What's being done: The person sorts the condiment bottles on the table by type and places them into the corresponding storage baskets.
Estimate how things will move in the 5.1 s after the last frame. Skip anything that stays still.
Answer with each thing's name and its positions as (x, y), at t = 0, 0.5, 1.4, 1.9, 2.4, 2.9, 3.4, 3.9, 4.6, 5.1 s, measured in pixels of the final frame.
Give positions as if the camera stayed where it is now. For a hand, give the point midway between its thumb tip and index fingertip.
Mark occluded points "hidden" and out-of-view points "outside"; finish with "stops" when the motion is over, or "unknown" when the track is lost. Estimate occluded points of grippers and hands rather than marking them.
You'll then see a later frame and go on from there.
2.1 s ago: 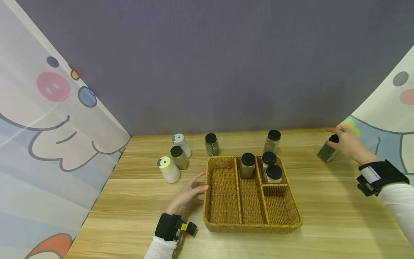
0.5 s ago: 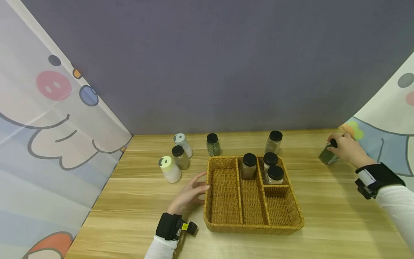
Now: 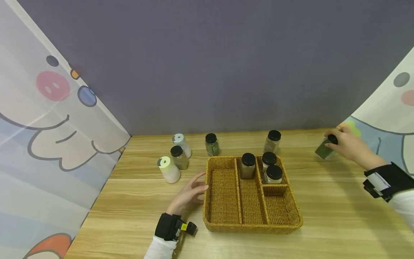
wide black-lidded jar of green spice: (326, 147) (319, 149) (309, 159) (303, 167) (299, 177) (290, 186) (286, 190) (282, 191) (280, 195) (279, 196)
right hand: (331, 142) (322, 145) (313, 160) (307, 172) (302, 184) (293, 195) (287, 199) (284, 201) (279, 205) (278, 206)

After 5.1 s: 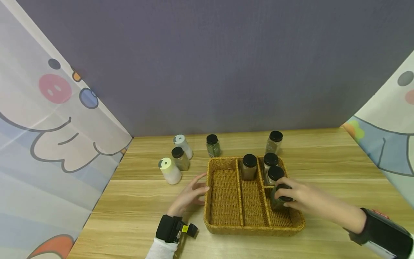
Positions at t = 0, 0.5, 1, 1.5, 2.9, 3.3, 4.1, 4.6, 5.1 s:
right hand: (280, 208) (281, 207) (282, 207) (279, 206) (290, 158) (288, 148) (279, 136) (275, 136) (273, 137)

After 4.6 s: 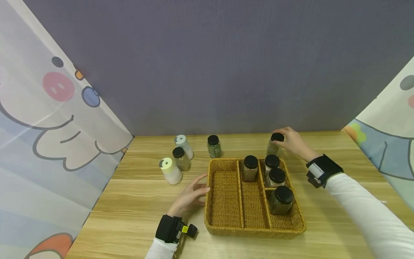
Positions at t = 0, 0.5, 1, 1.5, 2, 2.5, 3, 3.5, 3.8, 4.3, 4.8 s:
slim black-lidded jar of beige spice: (276, 144) (275, 145) (274, 144) (274, 145) (276, 141) (276, 137) (270, 140) (265, 150) (264, 156) (261, 164) (257, 174)
right hand: (276, 138) (275, 139) (274, 139) (275, 139) (277, 134) (276, 130) (270, 134) (264, 145) (262, 152) (258, 161) (254, 172)

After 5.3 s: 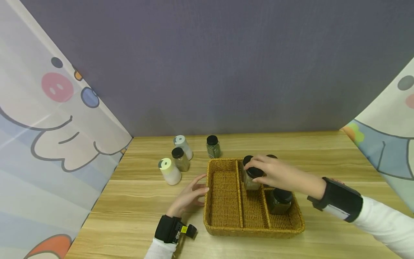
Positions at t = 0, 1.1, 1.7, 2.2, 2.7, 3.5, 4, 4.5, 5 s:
right hand: (251, 178) (250, 185) (249, 185) (249, 187) (248, 186) (269, 164) (286, 164) (294, 170) (292, 176)

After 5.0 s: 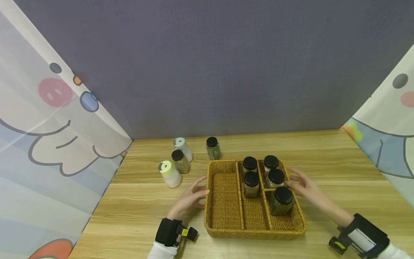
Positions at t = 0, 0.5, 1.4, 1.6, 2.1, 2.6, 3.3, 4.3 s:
left hand: (206, 187) (206, 187) (201, 187) (195, 183) (180, 169) (172, 165) (171, 168) (172, 172)

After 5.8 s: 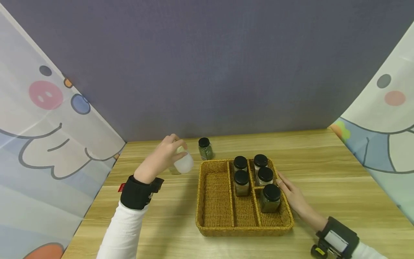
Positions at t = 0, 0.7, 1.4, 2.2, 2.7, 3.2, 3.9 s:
white shaker with pale yellow lid: (182, 160) (203, 162) (211, 169) (213, 173) stops
left hand: (184, 154) (208, 157) (217, 165) (219, 171) (219, 173) (220, 175) (220, 168)

